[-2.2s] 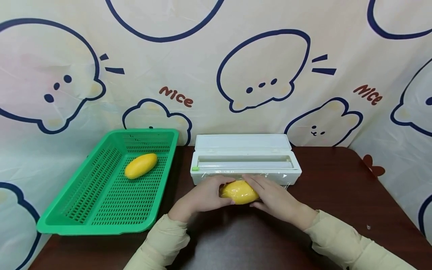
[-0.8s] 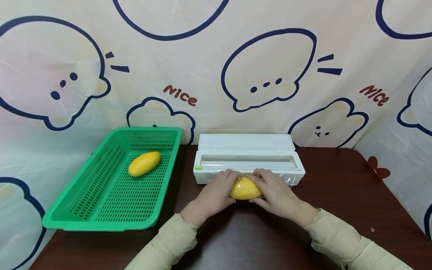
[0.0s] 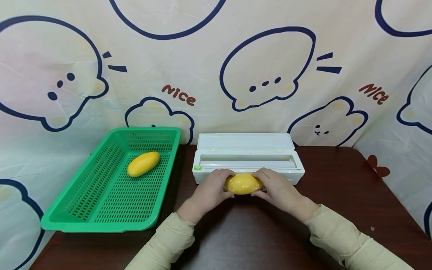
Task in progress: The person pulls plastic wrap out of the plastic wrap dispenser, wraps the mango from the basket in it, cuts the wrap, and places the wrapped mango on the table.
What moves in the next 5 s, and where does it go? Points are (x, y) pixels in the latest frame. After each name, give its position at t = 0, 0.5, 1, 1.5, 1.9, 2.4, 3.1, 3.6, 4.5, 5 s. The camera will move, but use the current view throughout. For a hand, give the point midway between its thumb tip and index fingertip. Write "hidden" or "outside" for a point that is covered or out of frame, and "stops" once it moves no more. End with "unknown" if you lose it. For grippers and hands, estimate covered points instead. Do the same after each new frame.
left hand: (231, 186) (231, 186) (229, 189) (229, 192) (228, 191) (230, 194) (241, 192) (234, 187) (233, 185) (234, 184)

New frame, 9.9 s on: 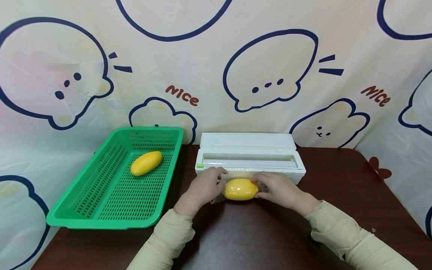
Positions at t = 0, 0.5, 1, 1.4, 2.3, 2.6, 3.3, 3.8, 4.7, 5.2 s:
small green slide cutter: (200, 165) hidden hidden hidden hidden hidden hidden (213, 165) (246, 166) (251, 166)
left hand: (222, 178) (213, 157) (203, 167) (203, 169) (200, 167) (201, 168) (201, 169) stops
right hand: (248, 189) (248, 189) (246, 186) (226, 169) (199, 166) (201, 166) (204, 164) (214, 166) (244, 167) (250, 167)

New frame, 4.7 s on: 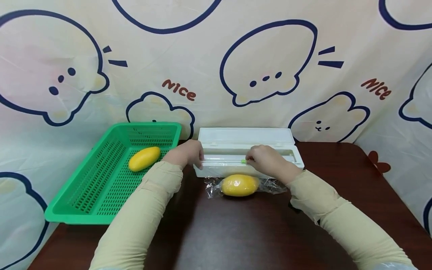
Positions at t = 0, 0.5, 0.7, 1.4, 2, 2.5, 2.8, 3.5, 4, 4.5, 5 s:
small green slide cutter: (244, 161) (249, 162) (251, 161) (276, 161) (291, 162) (297, 162) stops
left hand: (196, 166) (196, 166) (196, 166) (196, 166) (194, 166) (195, 165) (195, 165) (200, 151) (224, 165) (216, 169) (219, 169)
right hand: (242, 163) (248, 163) (251, 163) (275, 164) (290, 164) (294, 163) (296, 163) (282, 161) (250, 169) (256, 170) (256, 176)

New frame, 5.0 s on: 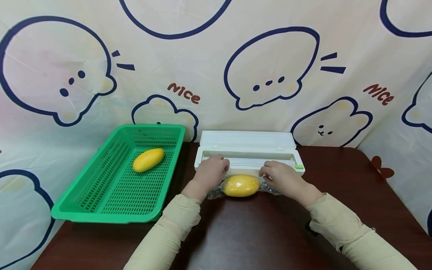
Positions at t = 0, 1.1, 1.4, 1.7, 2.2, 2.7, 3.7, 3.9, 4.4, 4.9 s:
yellow mango: (242, 186) (241, 186) (241, 185) (242, 186) (242, 181) (242, 176) (248, 181) (249, 182) (247, 187) (247, 190)
left hand: (221, 171) (217, 187) (215, 190) (215, 189) (223, 174) (223, 169) (232, 175) (234, 175) (233, 173) (233, 178)
right hand: (258, 178) (251, 186) (248, 186) (249, 186) (252, 183) (256, 174) (251, 172) (250, 173) (246, 179) (247, 180)

